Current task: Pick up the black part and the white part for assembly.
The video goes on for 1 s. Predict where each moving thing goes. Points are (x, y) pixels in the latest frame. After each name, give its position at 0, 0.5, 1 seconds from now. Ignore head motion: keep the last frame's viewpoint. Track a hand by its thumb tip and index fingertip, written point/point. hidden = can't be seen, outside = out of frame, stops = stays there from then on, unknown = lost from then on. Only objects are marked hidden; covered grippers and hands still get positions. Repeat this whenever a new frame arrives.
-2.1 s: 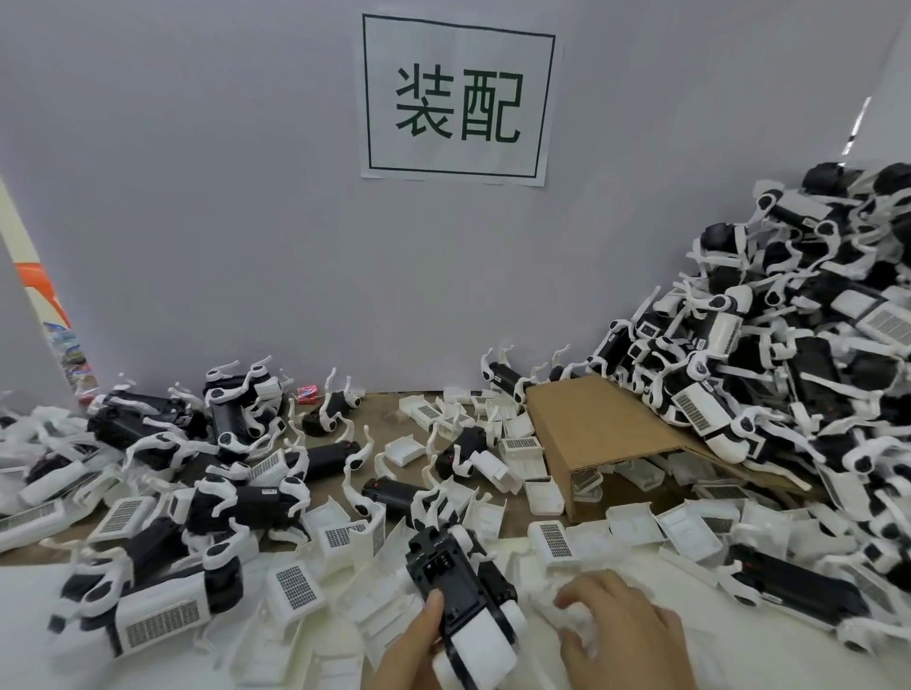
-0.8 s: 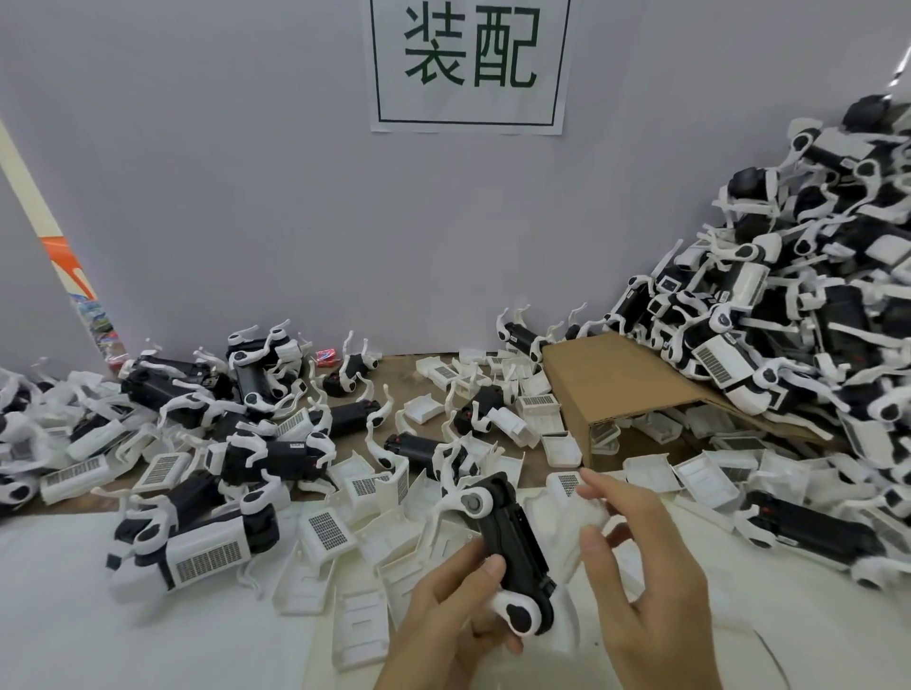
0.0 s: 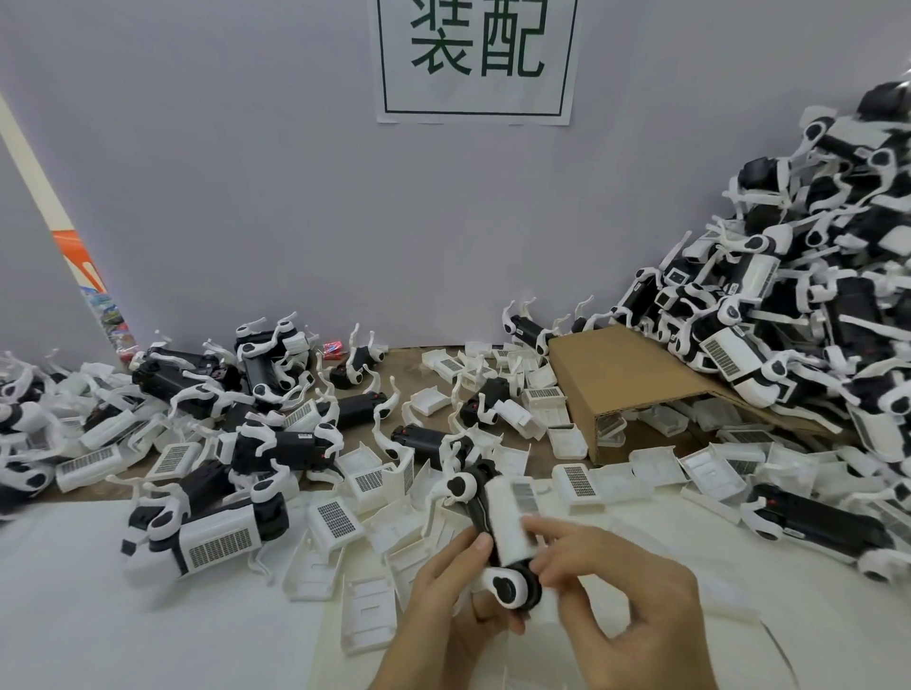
right hand: (561, 570)/(547, 585) (537, 554)/(547, 550) (544, 545)/(538, 545)

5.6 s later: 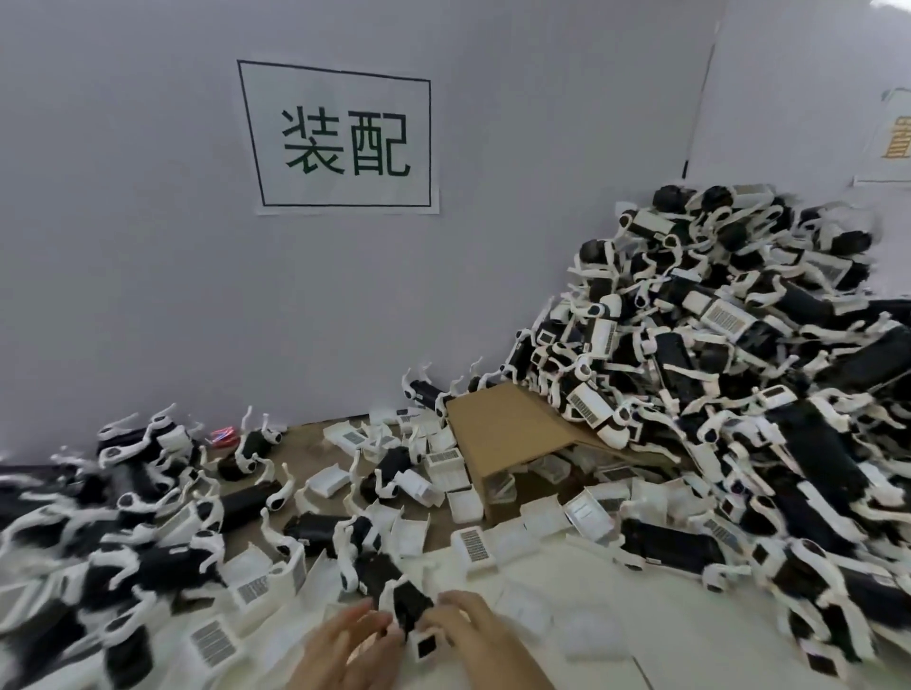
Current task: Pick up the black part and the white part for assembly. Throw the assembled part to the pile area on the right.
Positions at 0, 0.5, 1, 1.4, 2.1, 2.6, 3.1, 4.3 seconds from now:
black and white robot dog body: hidden (407, 636) (451, 594) (370, 645) (355, 655) (373, 652) (377, 650) (395, 667)
white vented cover: (524, 609) (524, 609) (524, 609) (524, 609) (438, 655) (428, 636) (401, 657) (394, 673)

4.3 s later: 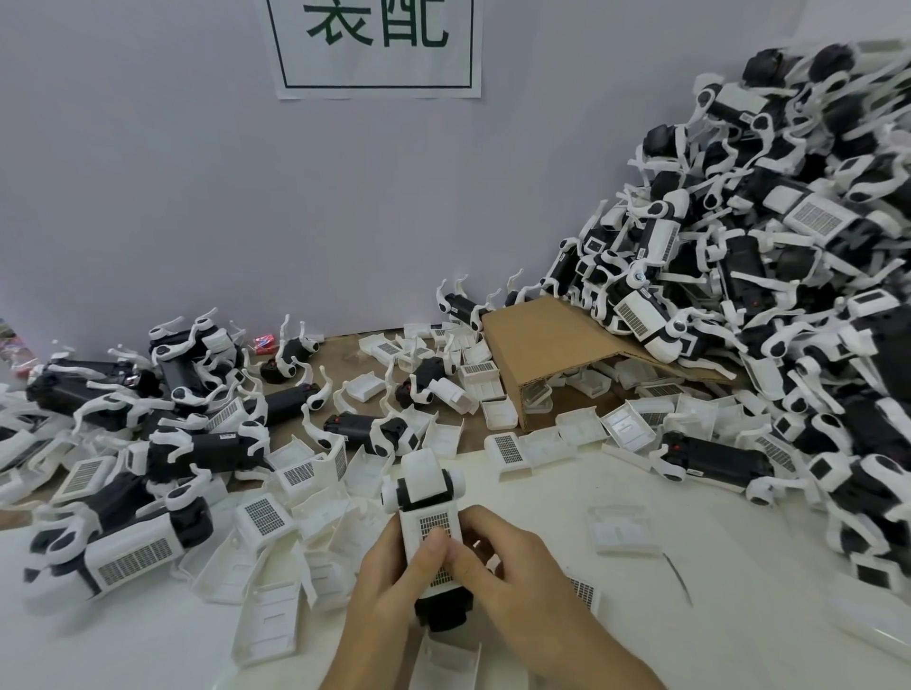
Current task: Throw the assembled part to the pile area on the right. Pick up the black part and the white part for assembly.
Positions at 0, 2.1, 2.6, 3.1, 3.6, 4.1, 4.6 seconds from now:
black and white robot dog body: (421, 383) (421, 383) (421, 383) (421, 383) (421, 383) (429, 394) (458, 462)
white vented cover: (453, 396) (453, 396) (453, 396) (453, 396) (471, 423) (496, 460) (533, 516)

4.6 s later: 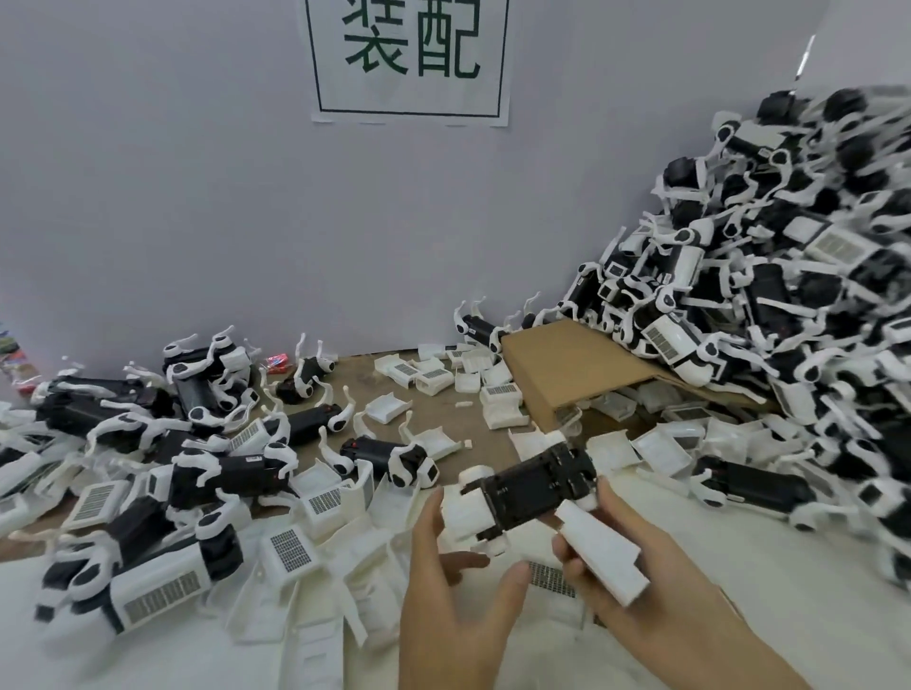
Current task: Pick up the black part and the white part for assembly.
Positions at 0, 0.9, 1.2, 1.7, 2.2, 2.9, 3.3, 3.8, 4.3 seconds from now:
black and white robot dog body: (524, 492) (475, 519) (477, 521) (473, 517) (475, 515) (470, 513) (478, 519) (505, 528) (526, 545)
white vented cover: (601, 551) (633, 642) stops
white vented cover: hidden (613, 546) (607, 536) (750, 539) hidden hidden hidden hidden hidden
white vented cover: (552, 586) (552, 586) (552, 586) (552, 586) (552, 586) (567, 571) (515, 571) (556, 535) (554, 543)
left hand: (539, 573)/(461, 488) (471, 547)/(444, 520) (471, 547)/(446, 520) (465, 534)/(449, 523) (464, 533)/(446, 520) (458, 535)/(438, 520) (474, 544)/(446, 515) (496, 551)/(492, 510) (553, 582)/(516, 531)
right hand: (592, 481)/(561, 519) (598, 519)/(605, 497) (613, 500)/(623, 482) (706, 475)/(703, 453) outside (586, 542)/(566, 529) (539, 566)/(516, 543) (596, 529)/(599, 504) (593, 529)/(594, 508)

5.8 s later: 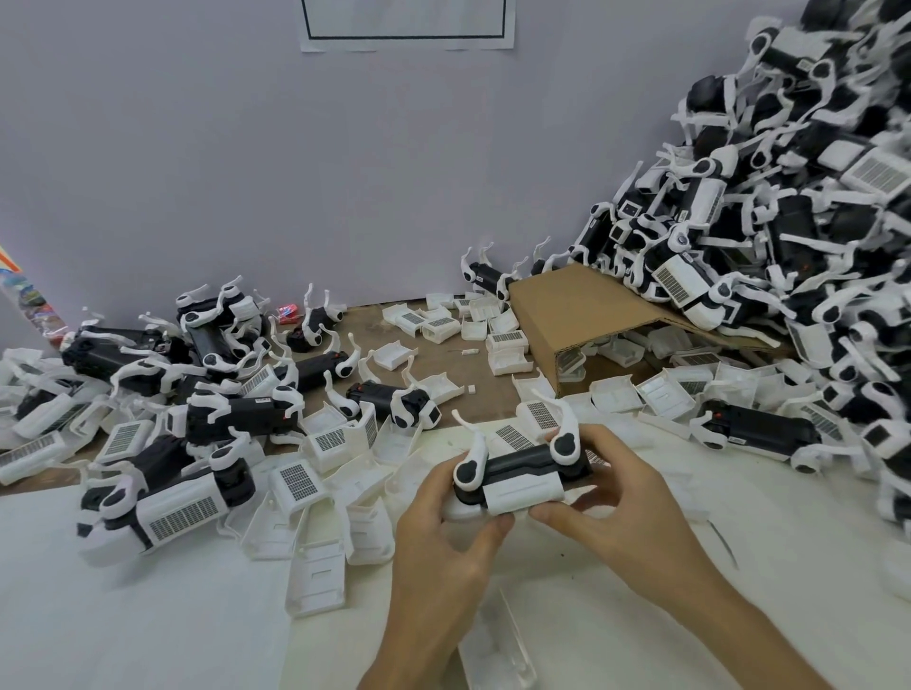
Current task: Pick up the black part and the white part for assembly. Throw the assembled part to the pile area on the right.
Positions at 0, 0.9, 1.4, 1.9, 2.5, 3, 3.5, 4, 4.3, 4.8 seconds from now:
black and white robot dog body: (518, 477) (498, 475) (510, 502) outside hidden hidden hidden hidden hidden hidden
black and white robot dog body: (389, 401) (389, 401) (389, 401) (389, 401) (389, 401) (389, 401) (436, 383) (536, 519) (488, 494) (473, 485)
white vented cover: (522, 492) (501, 477) (512, 501) hidden hidden hidden hidden hidden hidden hidden
white vented cover: (492, 486) (492, 486) (492, 486) (492, 486) (492, 486) (492, 486) (492, 486) (492, 486) (492, 486) (532, 483)
left hand: (514, 514)/(499, 457) (475, 490)/(455, 447) (413, 464)/(446, 462) (426, 469)/(452, 461) (411, 465)/(463, 490) (404, 465)/(459, 492) (416, 453)/(447, 471) (469, 468)/(479, 479) (493, 512)/(477, 465) (471, 504)/(462, 464)
right hand: (526, 510)/(540, 436) (550, 476)/(552, 414) (576, 478)/(552, 454) outside (490, 370)/(513, 325) (436, 386)/(452, 387) (463, 346)/(472, 350) (547, 417)/(541, 451) (578, 420)/(570, 415) (560, 466)/(536, 447)

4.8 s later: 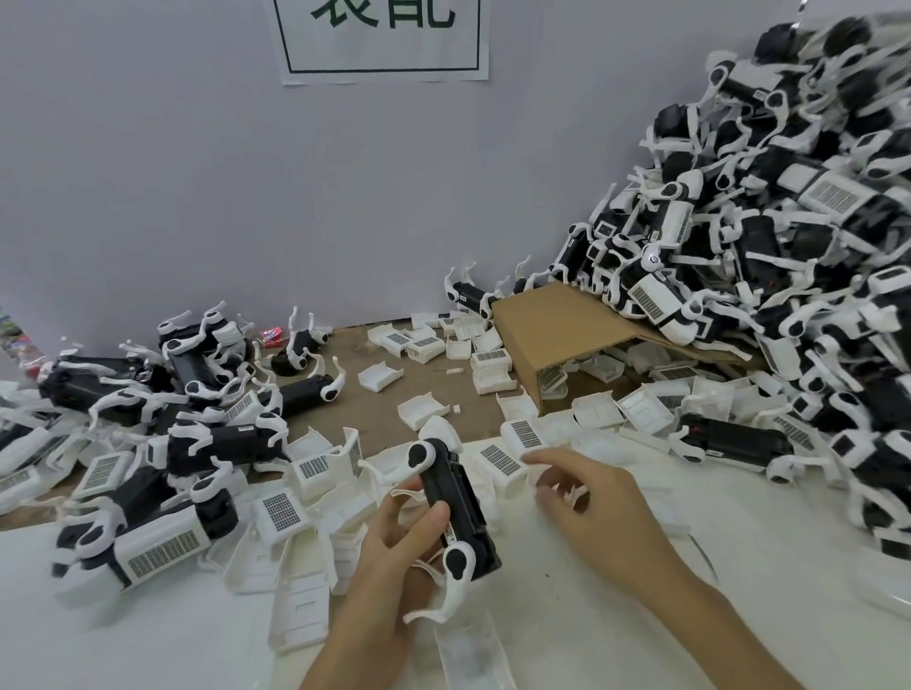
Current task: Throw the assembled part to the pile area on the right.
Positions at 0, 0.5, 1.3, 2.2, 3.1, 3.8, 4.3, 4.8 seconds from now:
black and white robot dog body: (455, 509) (455, 507) (476, 527) (479, 535) (445, 503) (466, 492) (424, 499) (456, 514)
white vented cover: (514, 505) (564, 501) (493, 492) (495, 509) (451, 480) (469, 467) (429, 503) (461, 520)
left hand: (453, 529)/(445, 488) (471, 542)/(456, 490) (467, 522)/(463, 468) (472, 519)/(476, 474) (448, 509)/(436, 469) (473, 505)/(465, 484) (426, 504)/(450, 467) (456, 511)/(470, 486)
right hand: (542, 486)/(518, 468) (554, 479)/(550, 470) (500, 497)/(483, 451) (509, 508)/(492, 466) (466, 561)/(447, 466) (472, 512)/(475, 450) (486, 550)/(466, 464) (447, 548)/(458, 517)

